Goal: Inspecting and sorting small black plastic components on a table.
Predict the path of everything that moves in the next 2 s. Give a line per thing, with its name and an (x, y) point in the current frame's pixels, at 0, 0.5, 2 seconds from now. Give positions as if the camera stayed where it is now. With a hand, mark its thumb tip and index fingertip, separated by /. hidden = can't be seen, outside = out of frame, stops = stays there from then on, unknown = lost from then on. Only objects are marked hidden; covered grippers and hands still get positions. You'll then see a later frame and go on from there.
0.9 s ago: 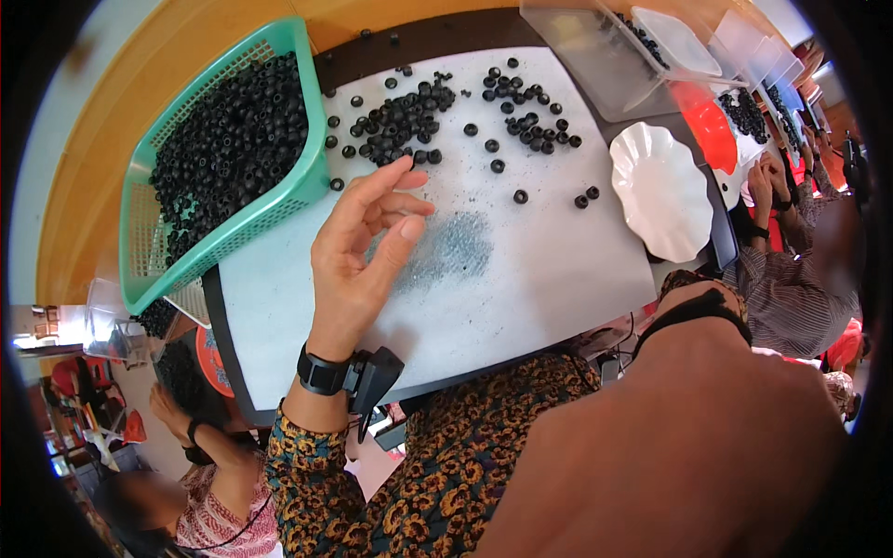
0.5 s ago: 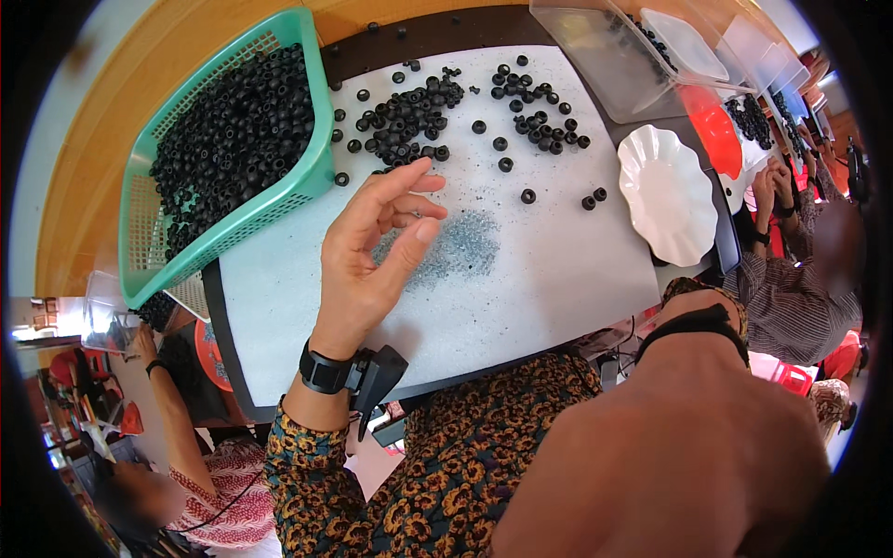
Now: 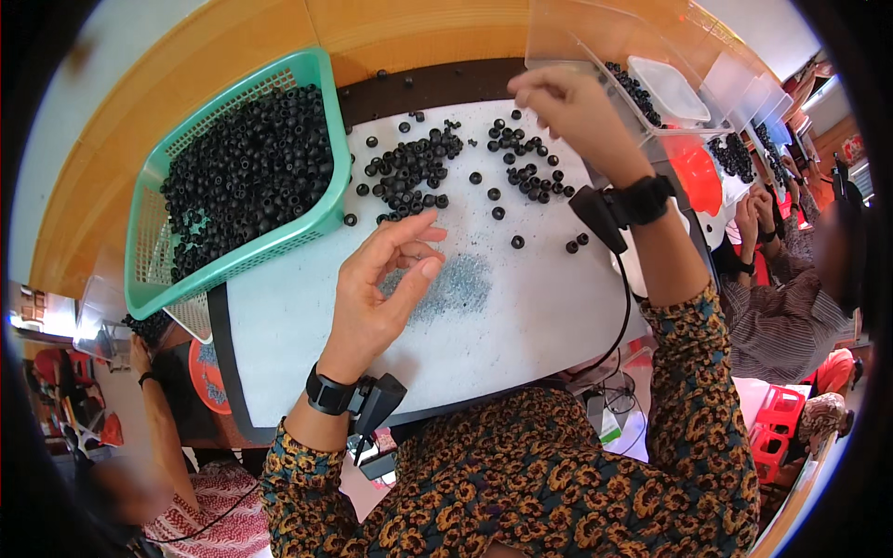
small black plastic bead: (493, 145) (494, 143) (388, 219)
left hand: (435, 266)/(434, 216) (435, 265)/(437, 220) (378, 227)/(387, 208)
right hand: (524, 96)/(516, 91) (502, 148)/(495, 137) (510, 234)/(508, 231)

